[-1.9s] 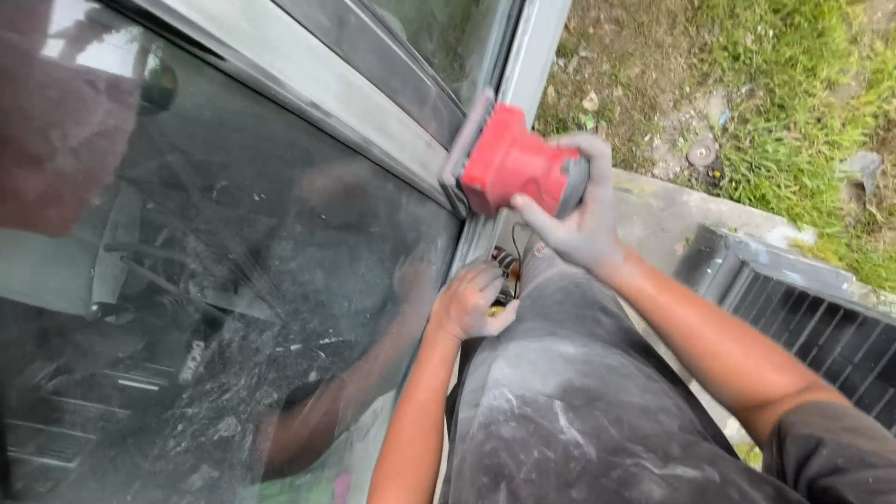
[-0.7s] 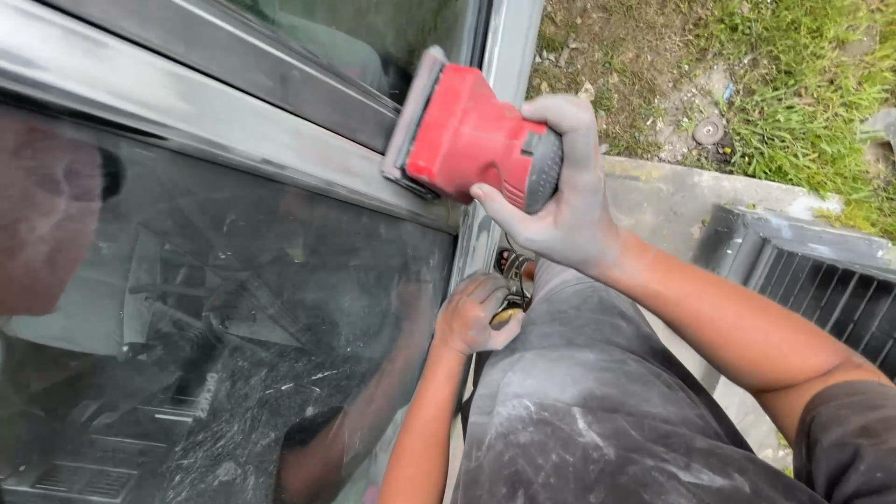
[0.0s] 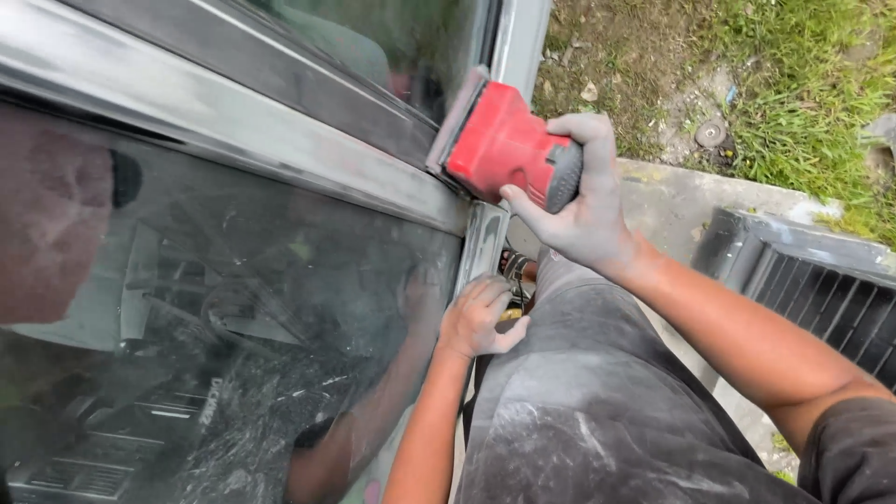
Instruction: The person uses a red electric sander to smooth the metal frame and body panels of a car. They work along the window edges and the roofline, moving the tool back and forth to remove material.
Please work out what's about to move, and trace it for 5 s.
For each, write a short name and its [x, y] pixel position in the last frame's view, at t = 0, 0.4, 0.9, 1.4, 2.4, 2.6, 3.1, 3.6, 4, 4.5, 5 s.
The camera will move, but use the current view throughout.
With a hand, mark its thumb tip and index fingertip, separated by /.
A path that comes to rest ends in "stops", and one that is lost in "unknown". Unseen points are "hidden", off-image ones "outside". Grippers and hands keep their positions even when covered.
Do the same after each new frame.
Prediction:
red electric palm sander: [504, 146] [496, 175] [426, 143] [100, 67] hidden [298, 144] [520, 211] [666, 286] [675, 192] [662, 221] hidden
left hand: [531, 316]/[511, 299] [528, 316]/[506, 301] [520, 322]/[498, 318] [524, 333]/[498, 331] [523, 336]/[498, 334] [526, 334]/[498, 337] [543, 333]/[518, 322] [529, 337]/[516, 346] [597, 358]/[570, 330] outside unknown
right hand: [509, 188]/[554, 130] [508, 212]/[541, 146] [445, 197]/[500, 90] [90, 11]/[321, 36] unknown

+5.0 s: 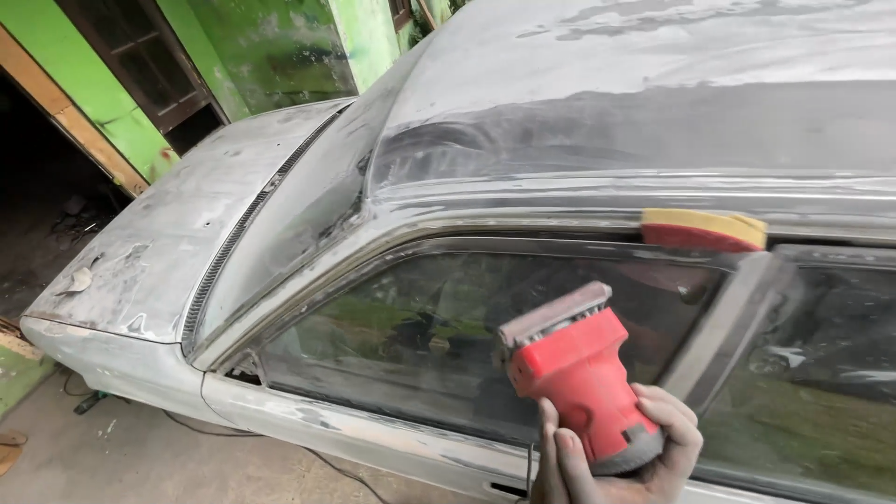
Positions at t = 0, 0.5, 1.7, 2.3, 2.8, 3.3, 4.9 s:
red electric palm sander: [581, 382] [426, 219] [529, 187] [456, 219] [578, 199] [543, 212] [386, 191]
left hand: [570, 433]/[549, 405] [410, 352]/[420, 222] [488, 237]/[551, 197] [449, 253]/[452, 231] [580, 224]/[604, 216] unknown
right hand: [557, 406]/[635, 407] [418, 281]/[454, 247] [515, 176]/[507, 158] [439, 204]/[447, 186] [590, 203]/[583, 188] [552, 223]/[564, 211] [389, 215]/[401, 209]

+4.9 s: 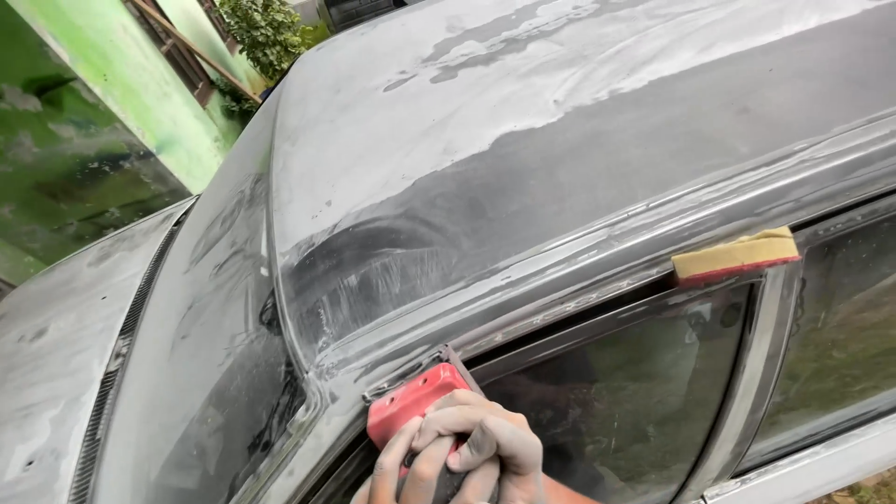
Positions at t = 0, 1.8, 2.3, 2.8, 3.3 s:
red electric palm sander: [423, 417] [430, 422] [537, 394] [504, 398] [340, 479]
left hand: [477, 445]/[497, 443] [446, 437]/[463, 435] unknown
right hand: [492, 494]/[475, 445] [463, 457]/[479, 473] [566, 397]/[584, 413] [533, 390]/[541, 427] [351, 501]/outside

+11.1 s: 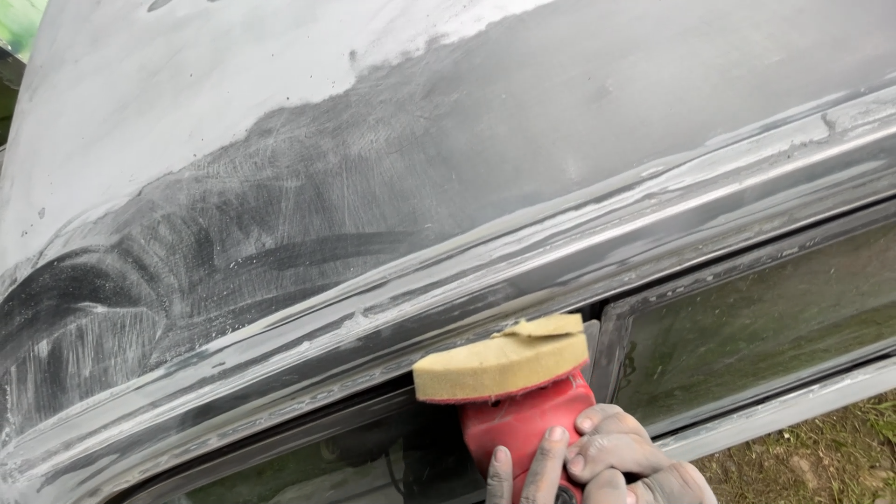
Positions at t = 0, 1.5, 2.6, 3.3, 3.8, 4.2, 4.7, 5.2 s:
red electric palm sander: [529, 427] [616, 414] [418, 482] [570, 466] outside outside [624, 489] outside
left hand: [579, 469]/[609, 472] [695, 474]/[687, 440] outside outside outside outside outside outside
right hand: [637, 501]/[616, 491] [737, 473]/[705, 478] outside outside outside outside outside/[706, 499] outside

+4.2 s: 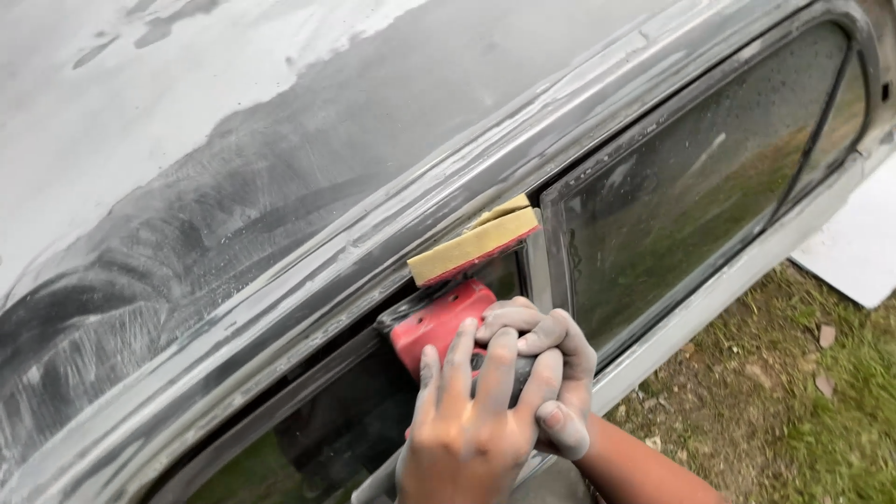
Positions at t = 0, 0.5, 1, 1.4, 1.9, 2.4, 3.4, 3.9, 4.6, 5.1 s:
red electric palm sander: [452, 339] [601, 255] [478, 339] [301, 465] [402, 390] [240, 497] outside outside outside outside
left hand: [530, 364]/[546, 354] [669, 263]/[690, 256] [537, 367]/[566, 338] [355, 503]/[386, 465] [489, 412]/[495, 405] outside outside outside outside outside
right hand: [542, 407]/[519, 356] [695, 290]/[656, 252] [560, 390]/[536, 337] outside/[346, 472] [503, 437]/[479, 378] outside/[331, 489] outside outside outside outside

